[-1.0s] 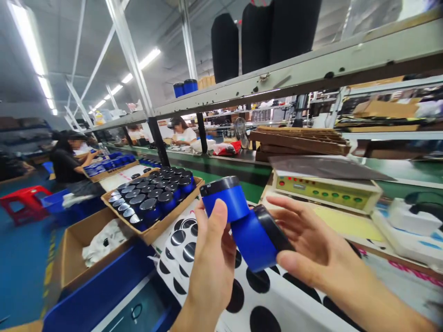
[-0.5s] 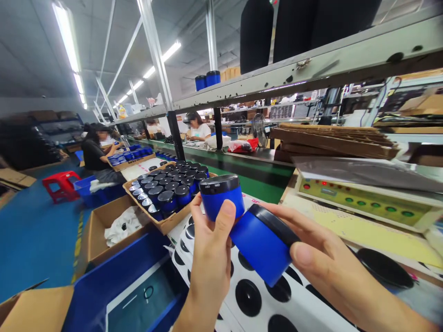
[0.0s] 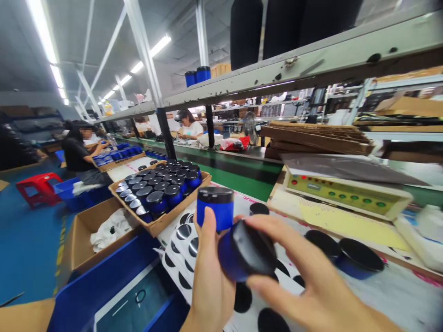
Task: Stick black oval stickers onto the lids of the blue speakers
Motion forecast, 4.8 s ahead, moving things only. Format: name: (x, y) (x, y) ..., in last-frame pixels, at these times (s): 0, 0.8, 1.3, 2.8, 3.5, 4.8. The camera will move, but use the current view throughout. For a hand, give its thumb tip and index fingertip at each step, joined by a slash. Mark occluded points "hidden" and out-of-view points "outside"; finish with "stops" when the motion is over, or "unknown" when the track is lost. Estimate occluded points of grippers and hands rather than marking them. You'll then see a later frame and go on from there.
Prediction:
blue speaker with black lid: (220, 218) (229, 239) (228, 240) (228, 244) (228, 244) (257, 254)
blue speaker with black lid: (246, 251) (233, 268) (231, 269) (231, 281) (231, 283) (273, 299)
blue speaker with black lid: (322, 246) (302, 223) (305, 232) (301, 237) (342, 249) (295, 173)
right hand: (255, 276)/(246, 224) (306, 226)/(298, 209) (312, 222)/(305, 219) (308, 240)/(295, 224) (354, 230)/(335, 219) (314, 164)/(308, 153)

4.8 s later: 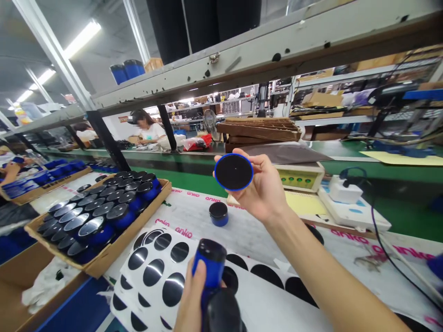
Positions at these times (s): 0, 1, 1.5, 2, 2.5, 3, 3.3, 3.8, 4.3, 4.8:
blue speaker with black lid: (209, 264) (256, 252) stops
blue speaker with black lid: (223, 313) hidden hidden hidden (308, 318) stops
blue speaker with black lid: (233, 172) (248, 166) (206, 192) (203, 194) (203, 199) (200, 199) (199, 199) (191, 198) (175, 197) (183, 196)
blue speaker with black lid: (314, 235) (314, 235) (314, 235) (314, 235) (299, 235) (302, 221) (312, 224) (254, 214) (213, 238) (213, 238)
left hand: (202, 256)/(215, 258) (242, 246)/(238, 204) (208, 190)/(199, 186) (204, 188)/(196, 186) (207, 190)/(199, 191) (203, 190)/(196, 191) (202, 190)/(196, 192) (193, 189)/(184, 192) (180, 191)/(169, 193) (187, 189)/(175, 189)
right hand: (245, 160)/(238, 151) (257, 154)/(246, 149) (239, 258)/(213, 231) unknown

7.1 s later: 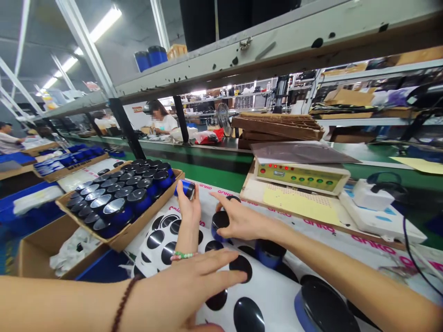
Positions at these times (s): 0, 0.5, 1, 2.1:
blue speaker with black lid: (186, 190) (189, 190) hidden (259, 210)
blue speaker with black lid: (221, 226) (156, 254) (186, 204) (186, 204)
left hand: outside/(244, 274) (136, 226)/(168, 247) unknown
right hand: (219, 233)/(209, 192) (155, 264)/(185, 186) (228, 183)/(235, 158) (298, 245)/(336, 163)

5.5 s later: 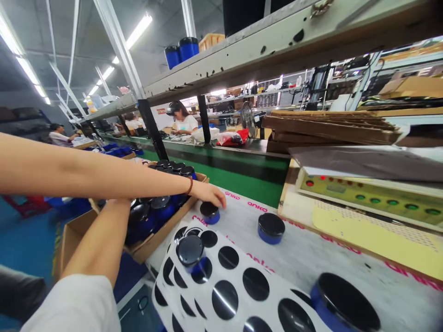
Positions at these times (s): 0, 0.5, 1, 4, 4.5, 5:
blue speaker with black lid: (343, 304) (343, 304) (343, 304) outside (255, 240) hidden

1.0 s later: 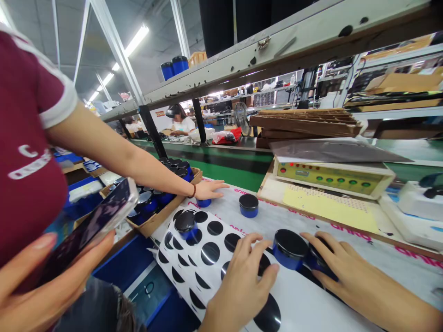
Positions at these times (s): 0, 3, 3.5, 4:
blue speaker with black lid: (289, 249) (192, 233) (223, 200) hidden
blue speaker with black lid: (323, 258) hidden (252, 212) (250, 216)
left hand: (275, 266)/(277, 241) outside (213, 193)/(225, 190) unknown

